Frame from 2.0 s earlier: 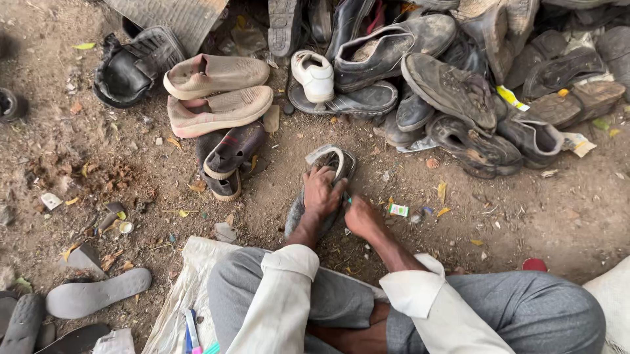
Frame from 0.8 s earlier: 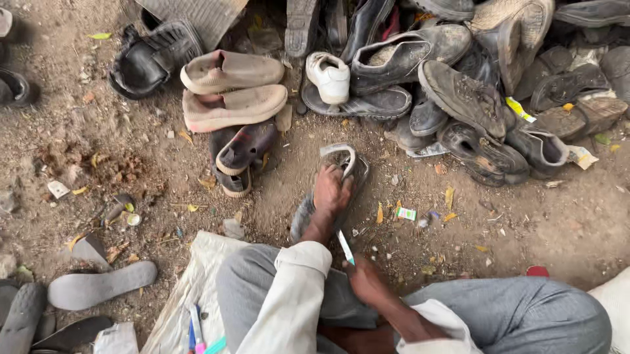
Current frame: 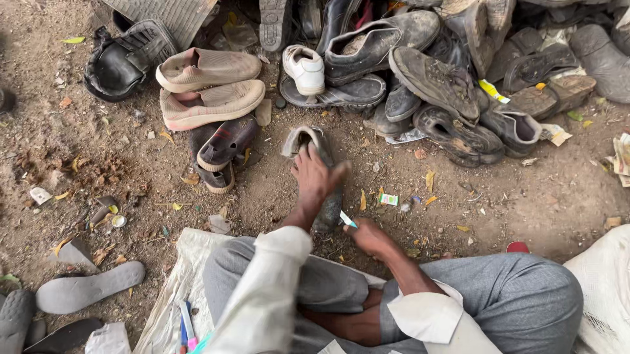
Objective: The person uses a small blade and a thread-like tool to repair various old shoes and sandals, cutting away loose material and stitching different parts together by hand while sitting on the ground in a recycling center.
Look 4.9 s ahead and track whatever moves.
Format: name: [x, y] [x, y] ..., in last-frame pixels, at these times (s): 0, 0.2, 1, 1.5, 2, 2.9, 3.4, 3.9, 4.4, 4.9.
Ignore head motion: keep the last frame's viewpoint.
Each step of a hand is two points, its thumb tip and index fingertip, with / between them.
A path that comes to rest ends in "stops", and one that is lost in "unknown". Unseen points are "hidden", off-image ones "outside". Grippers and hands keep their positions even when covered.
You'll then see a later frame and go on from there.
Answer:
worn grey shoe (upper): [315, 175] [320, 172] [318, 168] [304, 189] [298, 194] [297, 193] [301, 201] [299, 198] [296, 197] [311, 192]
small knife with teal handle: [348, 220] [347, 220] [339, 248] [364, 201] [360, 198] [351, 229] [351, 203] [347, 219] [333, 225] [338, 202]
left hand: [345, 163]/[309, 146] [352, 190]/[315, 148] [344, 178]/[312, 147] [313, 202]/[296, 204] [351, 206]/[341, 169] [349, 200]/[343, 172] [356, 185]/[339, 173] [357, 183]/[342, 167] [359, 183]/[341, 165] [331, 176]/[310, 152]
right hand: [344, 226]/[348, 231] [340, 222]/[347, 224] [336, 260]/[340, 268] [364, 210]/[371, 213] [358, 205]/[363, 210] [350, 239]/[355, 246] [354, 208]/[356, 221] [347, 228]/[351, 242] [332, 234]/[336, 242] [338, 207]/[341, 215]

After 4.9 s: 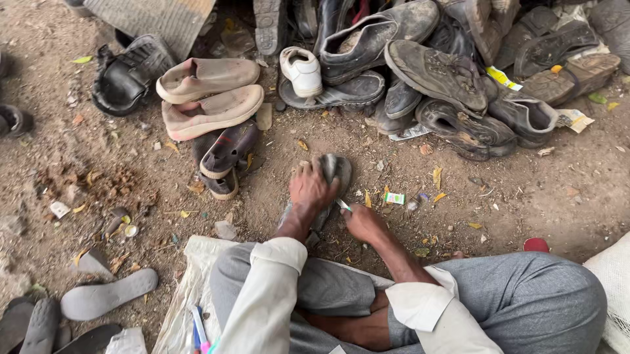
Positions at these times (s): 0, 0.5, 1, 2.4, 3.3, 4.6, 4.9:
worn grey shoe (upper): [315, 197] [316, 195] [313, 197] [308, 193] [261, 186] [260, 178] [210, 169]
small knife with teal handle: [345, 206] [343, 223] [335, 225] [340, 244] [344, 208] hidden [365, 222]
left hand: [334, 180]/[313, 157] [332, 173]/[313, 154] [324, 167]/[311, 155] [295, 158]/[304, 164] [258, 168]/[221, 160] [297, 205]/[293, 205] [251, 206]/[245, 210]
right hand: [344, 211]/[349, 218] [341, 228]/[345, 237] [332, 228]/[338, 240] [345, 257]/[350, 266] [356, 219]/[356, 222] [331, 249]/[339, 251] [364, 233]/[371, 228]

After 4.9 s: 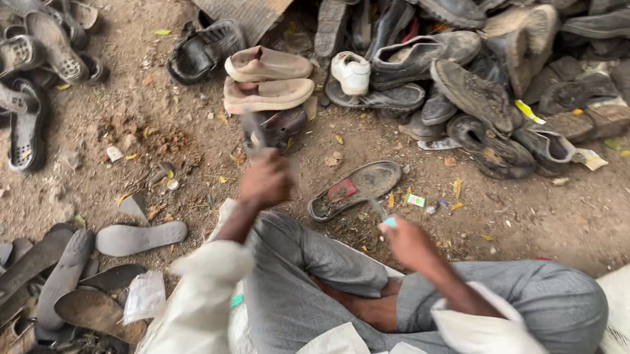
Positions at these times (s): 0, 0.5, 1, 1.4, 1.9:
shoe sole with red patch: [354, 190] [354, 190] [366, 181] [355, 168] [248, 187]
small knife with teal handle: [384, 216] [419, 197] [414, 192] [409, 189] [407, 194]
left hand: [286, 179]/[279, 182] [131, 211]/[133, 215] [339, 203]/[326, 175] [329, 170]/[331, 174] [229, 221]/[220, 212]
right hand: [382, 225]/[388, 224] [420, 208]/[425, 208] [417, 204]/[422, 206] [412, 201]/[417, 205] [407, 205]/[414, 206]

